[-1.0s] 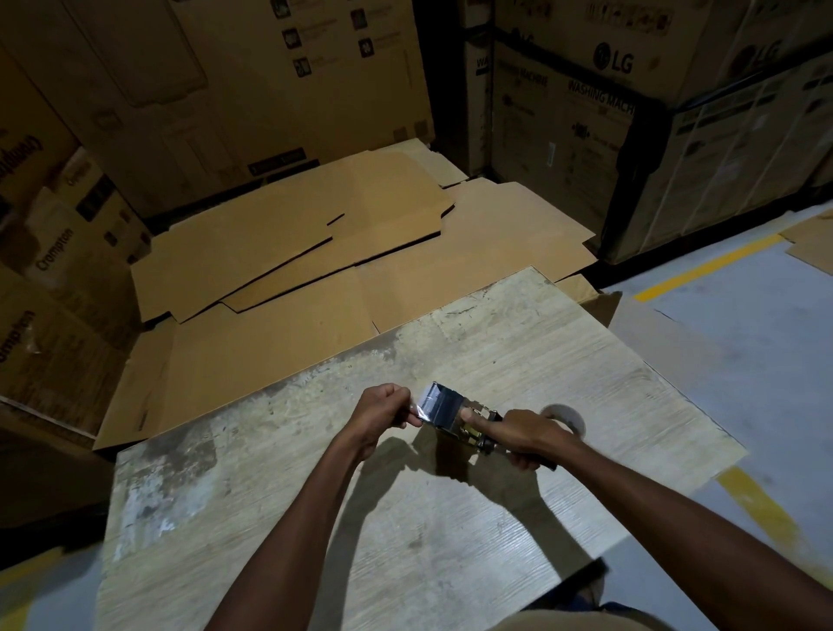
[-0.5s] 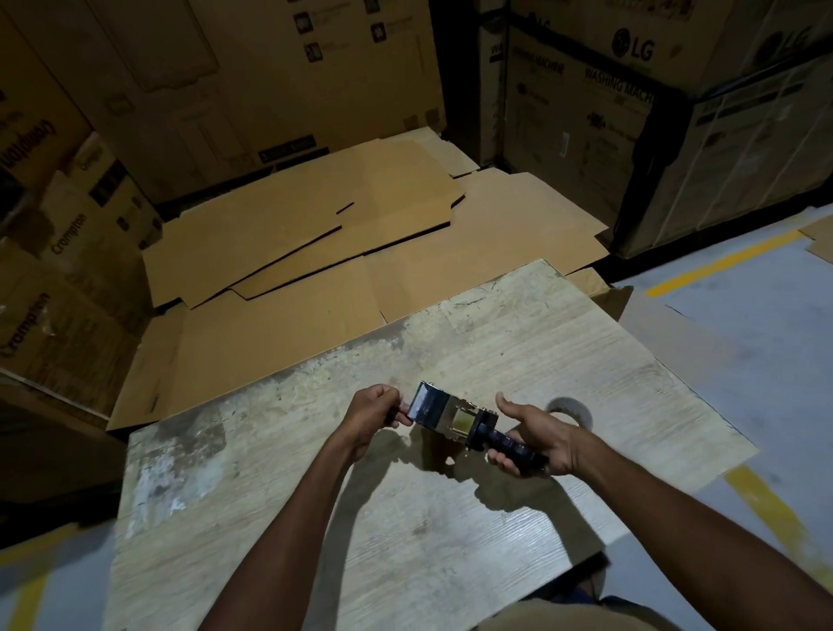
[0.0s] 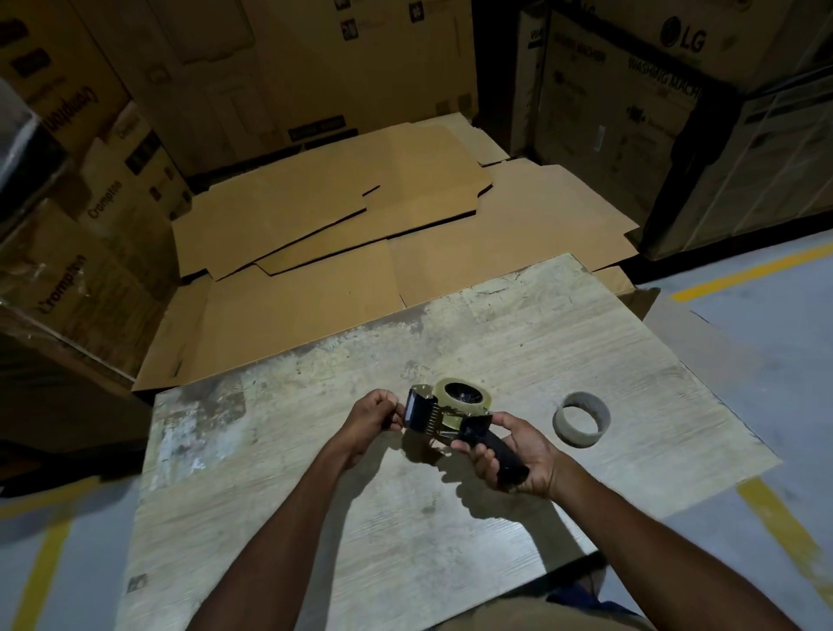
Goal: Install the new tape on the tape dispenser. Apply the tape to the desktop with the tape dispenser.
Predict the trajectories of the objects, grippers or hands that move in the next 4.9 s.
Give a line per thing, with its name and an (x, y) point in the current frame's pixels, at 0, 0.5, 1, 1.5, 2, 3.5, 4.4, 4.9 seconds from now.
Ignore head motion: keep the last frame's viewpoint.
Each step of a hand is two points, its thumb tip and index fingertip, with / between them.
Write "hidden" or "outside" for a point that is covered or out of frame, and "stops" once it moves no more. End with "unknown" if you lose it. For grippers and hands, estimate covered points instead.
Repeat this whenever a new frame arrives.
black tape dispenser with clear tape roll: (466, 423) (475, 404) (502, 406) (605, 521) outside (661, 609) outside (653, 618)
left hand: (392, 403)/(398, 409) (392, 428)/(398, 430) (417, 436)/(433, 457) (506, 503)/(513, 519) (575, 549)/(569, 556) (557, 598)/(576, 514) (539, 589)/(577, 513) (516, 586)/(574, 511)

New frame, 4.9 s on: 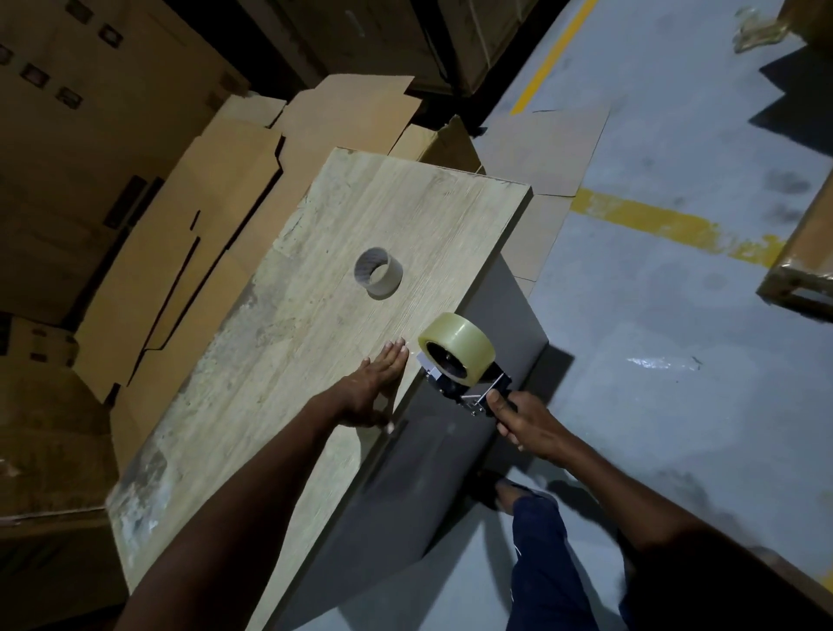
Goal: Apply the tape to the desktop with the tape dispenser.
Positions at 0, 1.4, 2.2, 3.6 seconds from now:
black tape dispenser with clear tape roll: (466, 375) (462, 384) (497, 337) (277, 344)
left hand: (391, 428)/(403, 344) (400, 430)/(402, 342) (395, 421)/(367, 368) (240, 419)/(212, 413)
right hand: (486, 387)/(496, 419) (477, 399)/(490, 437) (518, 331)/(509, 391) (292, 332)/(290, 378)

